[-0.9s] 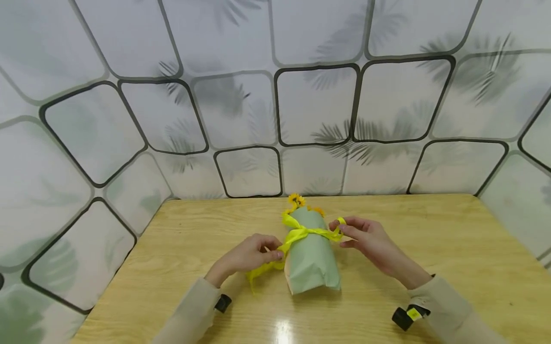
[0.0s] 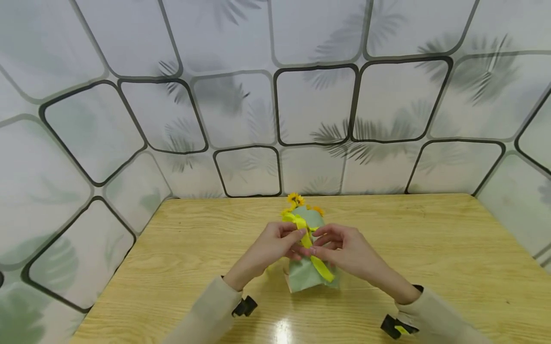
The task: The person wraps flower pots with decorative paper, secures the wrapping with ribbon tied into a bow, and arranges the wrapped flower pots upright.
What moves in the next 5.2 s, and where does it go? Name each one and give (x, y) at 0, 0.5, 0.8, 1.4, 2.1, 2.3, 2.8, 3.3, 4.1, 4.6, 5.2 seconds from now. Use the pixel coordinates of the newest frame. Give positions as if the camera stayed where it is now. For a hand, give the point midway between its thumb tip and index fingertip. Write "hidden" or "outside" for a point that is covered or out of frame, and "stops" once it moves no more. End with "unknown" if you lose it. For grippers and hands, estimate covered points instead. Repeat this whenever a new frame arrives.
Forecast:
sunflower pot wrapped in green paper: (311, 248) (311, 248) (311, 248) (311, 248) (311, 248) (311, 248) (308, 248) (310, 249) (311, 216) (306, 212) (303, 218)
left hand: (306, 236) (302, 242) (308, 242) (285, 256) (276, 238) (288, 241) (289, 246) (295, 252) (295, 222) (291, 211) (289, 220)
right hand: (312, 243) (317, 248) (312, 252) (360, 257) (339, 242) (327, 244) (325, 244) (324, 248) (321, 224) (316, 214) (314, 222)

